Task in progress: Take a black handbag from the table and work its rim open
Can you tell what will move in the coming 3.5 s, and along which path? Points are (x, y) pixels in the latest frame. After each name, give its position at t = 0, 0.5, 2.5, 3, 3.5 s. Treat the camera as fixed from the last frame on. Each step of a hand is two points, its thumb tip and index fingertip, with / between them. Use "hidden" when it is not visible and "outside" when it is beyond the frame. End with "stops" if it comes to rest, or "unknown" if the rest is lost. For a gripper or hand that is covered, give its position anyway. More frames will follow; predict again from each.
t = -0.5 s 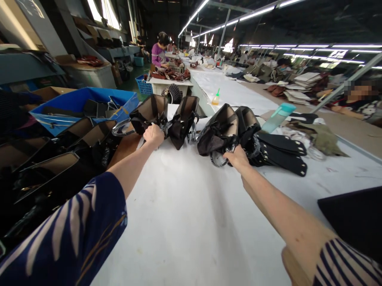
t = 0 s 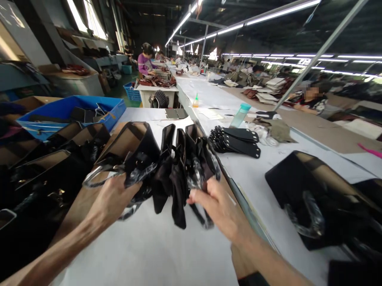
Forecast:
bunch of black handbags: (142, 161) (234, 285) outside stops
bunch of black handbags: (196, 168) outside outside stops
left hand: (141, 185)/(131, 193) outside unknown
right hand: (193, 194)/(194, 196) outside unknown

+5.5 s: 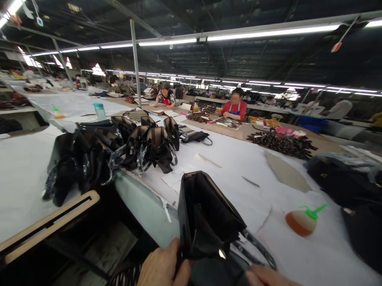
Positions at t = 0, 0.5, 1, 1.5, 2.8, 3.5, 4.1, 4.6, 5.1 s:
black handbag with wrapped handles: (210, 226) (197, 233) outside outside outside outside outside outside outside

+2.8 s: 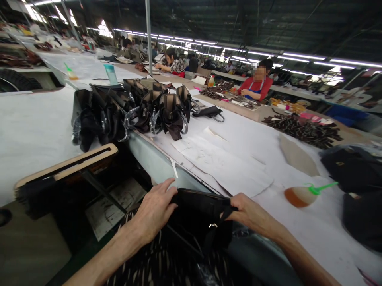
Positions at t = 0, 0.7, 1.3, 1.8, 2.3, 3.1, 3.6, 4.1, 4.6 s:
black handbag with wrapped handles: (202, 222) (205, 225) (206, 223) (206, 220) (205, 221) (207, 220) (210, 219) (207, 218) (203, 219)
left hand: (174, 202)/(178, 198) (194, 206)/(197, 212) (186, 198)/(186, 202) (176, 209)/(173, 208) (185, 206)/(176, 204) (174, 197)/(179, 190) (185, 193)/(183, 195) (180, 194)/(177, 199) (178, 192)/(174, 197)
right hand: (223, 216)/(237, 217) (224, 219)/(239, 220) (224, 222)/(242, 220) (226, 217)/(239, 225) (224, 220)/(235, 228) (227, 222)/(235, 231) unknown

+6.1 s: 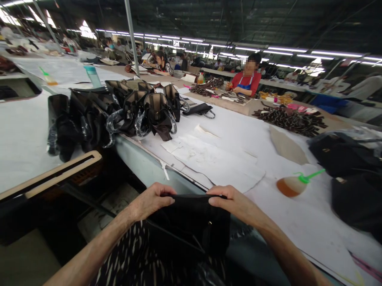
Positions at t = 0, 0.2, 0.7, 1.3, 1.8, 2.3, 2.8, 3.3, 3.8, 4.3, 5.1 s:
black handbag with wrapped handles: (194, 228) (194, 228) (192, 230) (189, 239) (190, 225) (181, 226) (184, 243) (192, 239) (190, 240) (190, 241) (191, 246)
left hand: (176, 202)/(179, 202) (176, 202)/(179, 203) (173, 207)/(177, 205) (176, 209)/(180, 204) (159, 208)/(160, 181) unknown
right hand: (212, 201)/(207, 206) (210, 198)/(206, 203) (208, 197)/(205, 205) (182, 203)/(186, 212) (186, 184)/(190, 189) (174, 184)/(180, 188) (187, 206)/(190, 215) (190, 200)/(193, 208) (189, 200)/(192, 209) (189, 202)/(195, 213) (186, 209)/(192, 211)

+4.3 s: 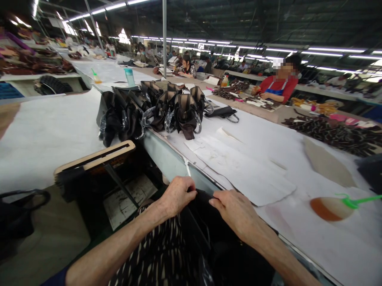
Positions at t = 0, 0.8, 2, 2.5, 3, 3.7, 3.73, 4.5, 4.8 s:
black handbag with wrapped handles: (215, 234) (216, 238) (181, 221) (196, 237) (199, 247) (202, 242) (202, 242) (201, 240) (199, 241)
left hand: (194, 193)/(194, 196) (201, 195)/(210, 179) (147, 208)/(159, 182) (161, 204)/(174, 204) (191, 219)/(197, 217) (198, 209)/(195, 211) (197, 209)/(194, 210) (197, 206)/(205, 208) (202, 220)/(206, 211)
right hand: (214, 199)/(220, 210) (212, 205)/(217, 207) (203, 189)/(209, 197) (219, 211)/(227, 223) (221, 218)/(233, 233) (224, 215)/(235, 230) stops

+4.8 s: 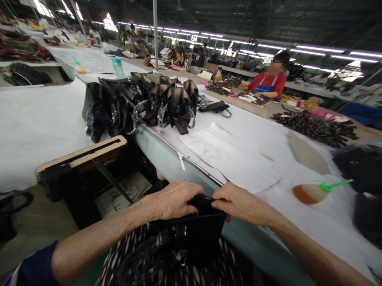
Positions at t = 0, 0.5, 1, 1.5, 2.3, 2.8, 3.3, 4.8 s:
left hand: (197, 210)/(200, 202) (198, 202)/(199, 203) (202, 203)/(200, 208) (199, 205)/(201, 207) (182, 204)/(185, 205) (184, 199)/(185, 203) (187, 198)/(184, 205) (170, 196)/(175, 200)
right hand: (218, 205)/(227, 217) (218, 205)/(228, 217) (216, 206)/(226, 214) (207, 202)/(215, 213) (210, 204)/(219, 208) (207, 199)/(211, 207) (197, 200)/(208, 203) (196, 200)/(209, 202)

